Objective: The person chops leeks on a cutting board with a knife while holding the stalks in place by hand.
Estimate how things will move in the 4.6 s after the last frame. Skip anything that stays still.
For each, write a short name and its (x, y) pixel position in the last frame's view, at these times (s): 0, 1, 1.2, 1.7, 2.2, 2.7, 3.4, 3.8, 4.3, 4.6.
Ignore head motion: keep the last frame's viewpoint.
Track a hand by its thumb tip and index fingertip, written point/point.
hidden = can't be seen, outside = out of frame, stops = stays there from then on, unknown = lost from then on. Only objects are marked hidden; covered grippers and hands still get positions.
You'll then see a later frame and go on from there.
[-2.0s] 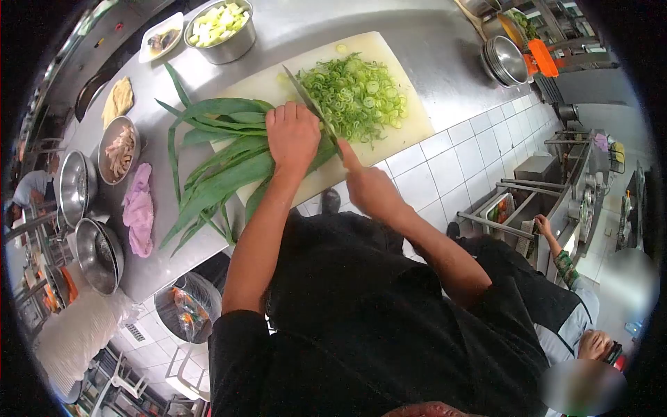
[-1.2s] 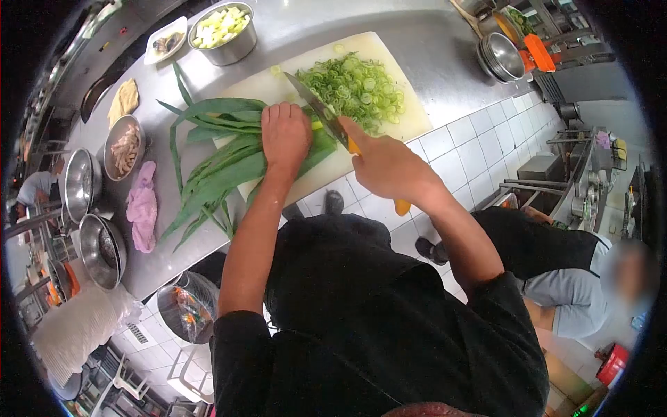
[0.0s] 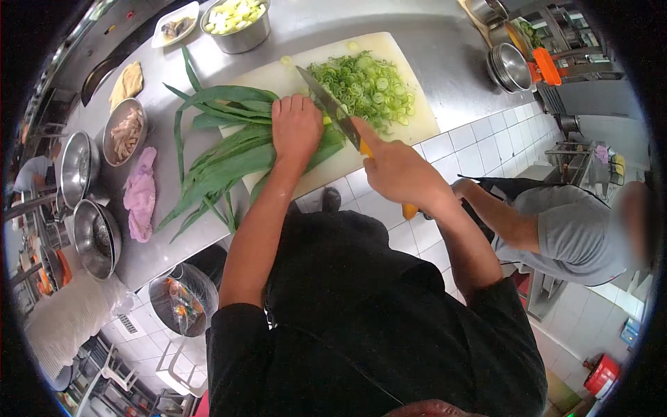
chef's knife with yellow handle: (352, 137) (336, 123) (353, 134) (361, 155) (341, 127) (358, 149) (335, 122) (330, 110) (327, 106) (332, 115)
left hand: (314, 108)/(308, 107) (315, 108)/(309, 108) (314, 108)/(308, 109) (315, 109)/(308, 109) (314, 110)/(308, 110) (315, 110)/(309, 109) (315, 107)/(308, 109) (304, 95)/(294, 96) (305, 114)/(297, 115) (305, 114)/(297, 113)
right hand: (371, 161)/(359, 117) (357, 162)/(351, 124) (373, 160)/(360, 117) (386, 188)/(374, 143) (359, 156)/(351, 116) (377, 177)/(367, 134) (338, 165)/(356, 120) (323, 161)/(352, 117) (324, 151)/(341, 123) (341, 152)/(350, 128)

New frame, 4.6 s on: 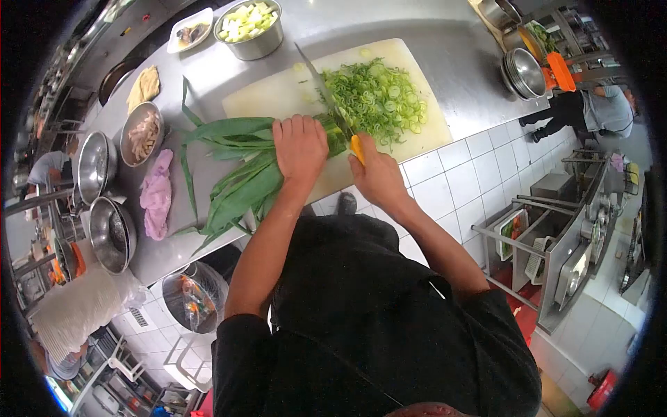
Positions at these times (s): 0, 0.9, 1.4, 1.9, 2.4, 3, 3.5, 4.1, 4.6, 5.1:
chef's knife with yellow handle: (343, 123) (352, 135) (342, 120) (351, 149) (358, 150) (346, 135) (338, 131) (355, 156) (345, 131) (352, 158)
right hand: (352, 160)/(362, 136) (366, 168)/(367, 133) (357, 143)/(352, 111) (365, 185)/(365, 144) (373, 168)/(364, 129) (362, 161)/(356, 122) (357, 178)/(354, 139) (375, 187)/(367, 145) (359, 152)/(352, 113) (370, 191)/(365, 150)

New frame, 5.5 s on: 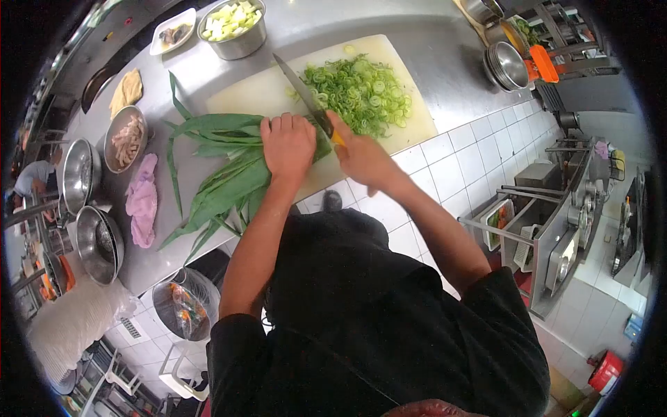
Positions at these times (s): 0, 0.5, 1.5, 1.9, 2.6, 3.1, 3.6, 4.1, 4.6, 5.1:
chef's knife with yellow handle: (325, 124) (350, 163) (338, 145) (339, 145) (341, 159) (325, 121) (344, 156) (346, 167) (331, 138) (344, 162)
right hand: (341, 153)/(335, 115) (370, 189)/(361, 148) (356, 171)/(349, 131) (358, 173)/(352, 132) (362, 196)/(356, 156) (342, 146)/(334, 110) (366, 178)/(351, 137) (372, 201)/(361, 158) (349, 160)/(338, 121) (366, 189)/(354, 149)

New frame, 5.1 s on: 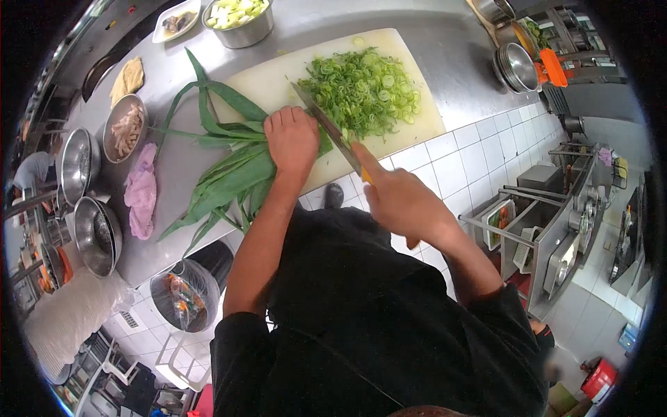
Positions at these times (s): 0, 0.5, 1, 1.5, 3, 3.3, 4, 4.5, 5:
chef's knife with yellow handle: (351, 157) (324, 126) (328, 130) (328, 137) (341, 163) (320, 130) (320, 132) (330, 146) (345, 170)
right hand: (373, 187)/(362, 145) (339, 158)/(337, 117) (339, 161)/(340, 121) (343, 172)/(340, 135) (364, 196)/(353, 149) (336, 168)/(332, 130) (338, 165)/(333, 124) (350, 194)/(341, 151) (368, 203)/(355, 154)

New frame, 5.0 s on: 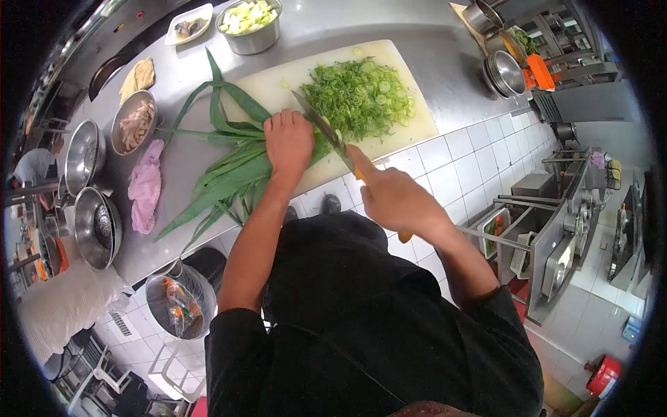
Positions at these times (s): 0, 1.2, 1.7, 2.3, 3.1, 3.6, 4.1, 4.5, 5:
chef's knife with yellow handle: (347, 160) (327, 129) (344, 158) (320, 126) (335, 150) (328, 151) (338, 158) (320, 135) (336, 166)
right hand: (369, 188)/(356, 145) (345, 155)/(333, 116) (365, 185)/(353, 142) (335, 156)/(330, 116) (357, 181)/(351, 139) (348, 198)/(341, 158) (361, 185)/(347, 139) (337, 166)/(331, 127) (355, 196)/(346, 152)

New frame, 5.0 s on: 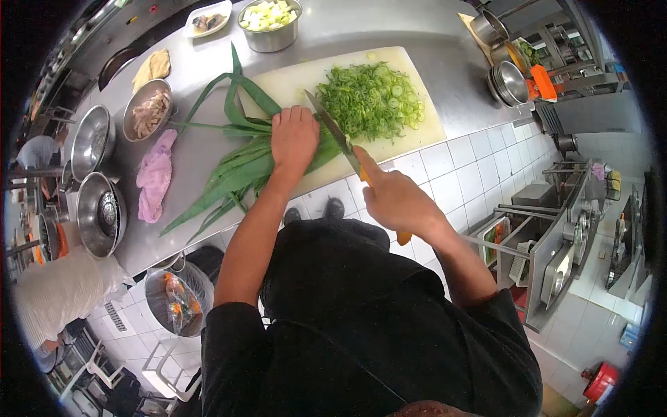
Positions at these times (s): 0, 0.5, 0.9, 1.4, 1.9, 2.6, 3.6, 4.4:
chef's knife with yellow handle: (353, 161) (334, 123) (350, 160) (345, 140) (329, 130) (327, 129) (355, 130) (363, 133)
bunch of green leeks: (255, 145) (256, 145) (256, 145) (256, 145) (256, 145) (257, 145) (259, 144) (275, 135)
left hand: (312, 119)/(307, 120) (311, 121)/(306, 121) (312, 119)/(306, 120) (311, 120)/(306, 122) (312, 123)/(307, 124) (312, 120)/(307, 121) (311, 120)/(304, 122) (329, 109)/(323, 110)
right hand: (371, 190)/(363, 148) (352, 154)/(344, 116) (368, 193)/(358, 148) (364, 167)/(351, 126) (346, 166)/(340, 125) (341, 166)/(337, 124) (364, 153)/(363, 119) (376, 156)/(372, 120)

